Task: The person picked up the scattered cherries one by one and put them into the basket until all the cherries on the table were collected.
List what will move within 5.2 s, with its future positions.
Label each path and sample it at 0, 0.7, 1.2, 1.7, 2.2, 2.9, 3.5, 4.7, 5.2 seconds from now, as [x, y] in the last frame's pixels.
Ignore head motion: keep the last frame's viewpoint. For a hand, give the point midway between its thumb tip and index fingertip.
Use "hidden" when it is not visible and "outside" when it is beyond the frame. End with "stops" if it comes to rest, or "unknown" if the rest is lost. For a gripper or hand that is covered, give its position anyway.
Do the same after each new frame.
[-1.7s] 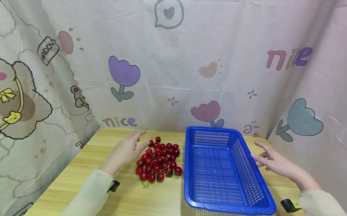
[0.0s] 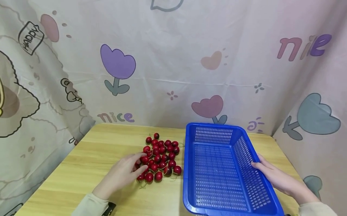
red cherry: [150, 177] [150, 177] [150, 177] [150, 178] [157, 174] [194, 168] [210, 174] [207, 187] [207, 187]
left hand: [142, 162] [146, 178] [148, 181] [148, 182] [156, 177] [193, 172] [209, 177] [209, 176] [195, 165]

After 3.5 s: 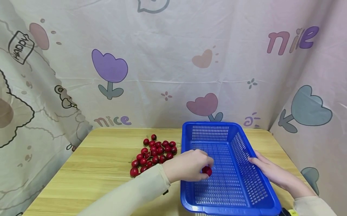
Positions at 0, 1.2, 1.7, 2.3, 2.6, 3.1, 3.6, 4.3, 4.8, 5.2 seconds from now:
red cherry: [207, 172] [206, 187] stops
pair of red cherries: [155, 173] [155, 173] [155, 173] [155, 173] [155, 173] [155, 173] [155, 173] [156, 174] [156, 171] [161, 164]
left hand: [206, 175] [207, 174] [191, 163] [166, 165] [158, 170] [157, 180] [157, 182] [156, 182] [157, 178] [161, 169]
right hand: [248, 153] [247, 154] [248, 154] [250, 153] [246, 146] [244, 142] stops

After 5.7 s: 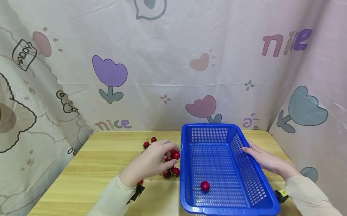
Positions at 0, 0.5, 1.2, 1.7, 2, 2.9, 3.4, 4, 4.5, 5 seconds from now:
pair of red cherries: [173, 157] [197, 157] [204, 171] stops
red cherry: [140, 160] [140, 160] [140, 160] [140, 160] [140, 160] [140, 160] [140, 159] [140, 159] [139, 156] [142, 148]
left hand: [175, 159] [197, 162] [200, 162] [171, 141] [153, 138] [136, 160] [138, 161] [138, 162] [137, 158] [141, 149]

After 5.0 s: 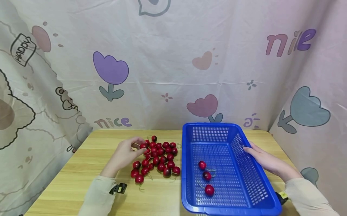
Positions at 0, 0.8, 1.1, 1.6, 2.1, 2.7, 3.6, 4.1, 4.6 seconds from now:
red cherry: [143, 146] [184, 143] [193, 150] [195, 165] stops
left hand: [141, 148] [184, 146] [192, 152] [188, 153] [170, 144] [138, 155] [135, 165] [134, 167] [135, 163]

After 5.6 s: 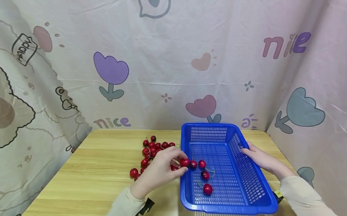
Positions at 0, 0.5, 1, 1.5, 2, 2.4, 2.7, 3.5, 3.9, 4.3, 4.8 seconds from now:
red cherry: [185, 163] [209, 199] stops
left hand: [184, 167] [191, 174] [179, 162] [154, 148] [142, 149] [143, 152] [143, 154] [146, 156] [145, 157] [143, 154] [142, 151]

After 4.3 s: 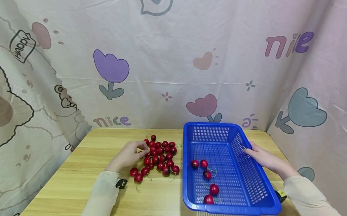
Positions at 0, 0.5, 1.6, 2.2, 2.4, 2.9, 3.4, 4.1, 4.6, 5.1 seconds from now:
pair of red cherries: [145, 157] [145, 156] [153, 154] [191, 148] [196, 151] [212, 166] [228, 175] stops
left hand: [143, 154] [142, 151] [158, 144] [190, 142] [198, 146] [213, 160] [213, 164] [179, 147] [161, 150] [139, 164]

